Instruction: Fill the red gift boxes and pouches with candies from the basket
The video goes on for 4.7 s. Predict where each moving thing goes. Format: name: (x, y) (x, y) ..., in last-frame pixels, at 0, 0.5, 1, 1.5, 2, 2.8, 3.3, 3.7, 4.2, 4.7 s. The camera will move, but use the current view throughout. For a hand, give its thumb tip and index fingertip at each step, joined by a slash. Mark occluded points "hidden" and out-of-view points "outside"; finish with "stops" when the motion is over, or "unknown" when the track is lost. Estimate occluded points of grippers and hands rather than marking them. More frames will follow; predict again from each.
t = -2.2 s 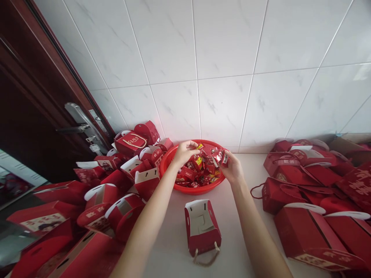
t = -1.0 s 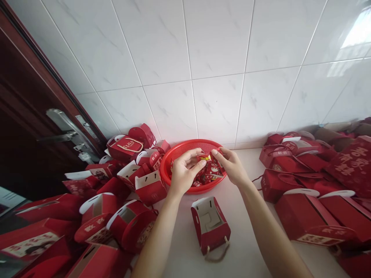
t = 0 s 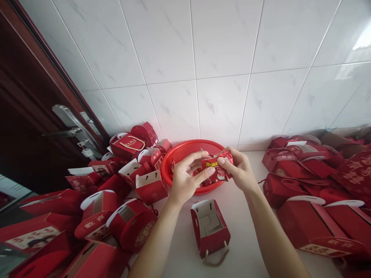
red candy with yellow label: (210, 164) (212, 167) (206, 214) (204, 205) (212, 198) hidden hidden hidden hidden hidden
small red candy with cartoon print: hidden hidden hidden hidden hidden (228, 163) (219, 162) (210, 165) (213, 168) (213, 164)
red snack packet with white edges: (223, 168) (228, 167) (227, 171) (228, 170) (230, 170) (232, 172) (233, 170) (234, 169) (229, 175) (229, 174)
left hand: (215, 167)/(210, 156) (207, 167)/(208, 163) (207, 205)/(215, 208) (200, 198)/(210, 204) (210, 191)/(216, 200) (212, 185)/(221, 187) (213, 169)/(213, 160) (204, 164)/(206, 158) (208, 166)/(208, 158) (210, 168)/(206, 155)
right hand: (217, 158)/(220, 164) (221, 160)/(227, 164) (217, 165)/(227, 168) (217, 165)/(227, 167) (219, 164)/(228, 167) (223, 164)/(230, 166) (231, 156)/(230, 162) (230, 153)/(231, 159) (219, 166)/(223, 166) (219, 163)/(227, 168)

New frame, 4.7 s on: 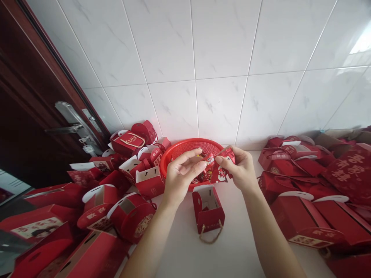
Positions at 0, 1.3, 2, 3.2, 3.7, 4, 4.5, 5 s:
small red candy with cartoon print: (209, 160) (205, 164) (208, 160) (208, 158) (209, 158) (209, 160) (205, 160) (204, 187)
red snack packet with white edges: (223, 168) (220, 172) (223, 168) (222, 168) (224, 168) (224, 169) (225, 168) (233, 163)
left hand: (206, 163)/(202, 152) (209, 165)/(211, 161) (203, 162)/(201, 150) (203, 163)/(203, 153) (204, 164)/(202, 151) (203, 163)/(203, 155) (198, 165)/(204, 167) (202, 180)/(209, 182)
right hand: (214, 159)/(221, 164) (209, 166)/(217, 168) (214, 159)/(222, 163) (214, 158)/(222, 163) (214, 158)/(223, 163) (214, 161)/(224, 164) (215, 160)/(223, 163) (225, 152)/(233, 160)

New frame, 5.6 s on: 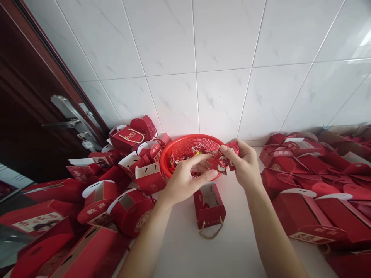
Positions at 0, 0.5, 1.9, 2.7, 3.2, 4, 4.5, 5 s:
red snack packet with white edges: (223, 161) (209, 157) (190, 153) (199, 192) (177, 212) (199, 179) (207, 159) (209, 159)
small red candy with white label: hidden (232, 155) (210, 164) (212, 160) (210, 199) (207, 203) stops
left hand: (216, 170)/(216, 155) (203, 156)/(205, 150) (180, 150)/(186, 143) (206, 169)/(204, 183) (195, 193)/(192, 202) (201, 157)/(204, 162) (201, 158)/(206, 154) (203, 160)/(205, 155)
right hand: (220, 146)/(226, 155) (227, 140)/(226, 148) (208, 173)/(205, 154) (218, 150)/(218, 152) (213, 189)/(208, 195) (198, 185)/(203, 182) (213, 162)/(214, 161) (216, 160)/(215, 159)

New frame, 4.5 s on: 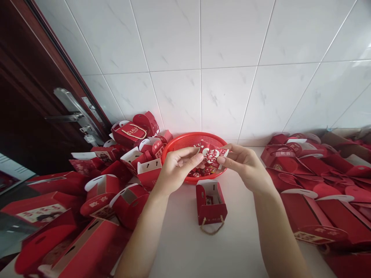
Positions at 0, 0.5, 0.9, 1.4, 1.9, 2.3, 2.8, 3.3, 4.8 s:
red snack packet with white edges: (211, 156) (212, 156) (214, 156) (212, 162) (212, 161) (214, 162) (212, 159) (213, 150) (226, 155)
left hand: (205, 155)/(209, 151) (207, 157)/(209, 153) (209, 158)/(209, 151) (209, 157)/(202, 158) (209, 156)/(199, 160) (207, 153)/(197, 160) (204, 151)/(194, 158) (206, 149)/(201, 156) (211, 182)/(208, 181)
right hand: (217, 159)/(217, 158) (220, 157)/(219, 157) (216, 165)/(215, 157) (213, 167)/(211, 161) (217, 153)/(217, 157) (222, 151)/(227, 159) (225, 145)/(223, 154) (223, 149)/(224, 158) (231, 152)/(237, 155)

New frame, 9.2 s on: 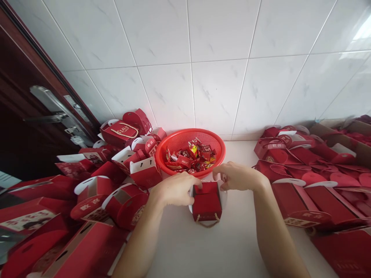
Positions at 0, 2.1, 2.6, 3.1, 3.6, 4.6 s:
red gift box with rope handles: (208, 202) (217, 203) (221, 206) (220, 205) (219, 209) (219, 203)
left hand: (189, 199)/(199, 196) (213, 202)/(211, 188) (223, 208)/(221, 183) (225, 205)/(210, 196) (210, 185)/(200, 197) (212, 188)/(218, 169)
right hand: (223, 188)/(217, 183) (222, 191)/(215, 178) (223, 192)/(219, 176) (233, 206)/(234, 186) (239, 198)/(236, 186) (218, 184)/(223, 184)

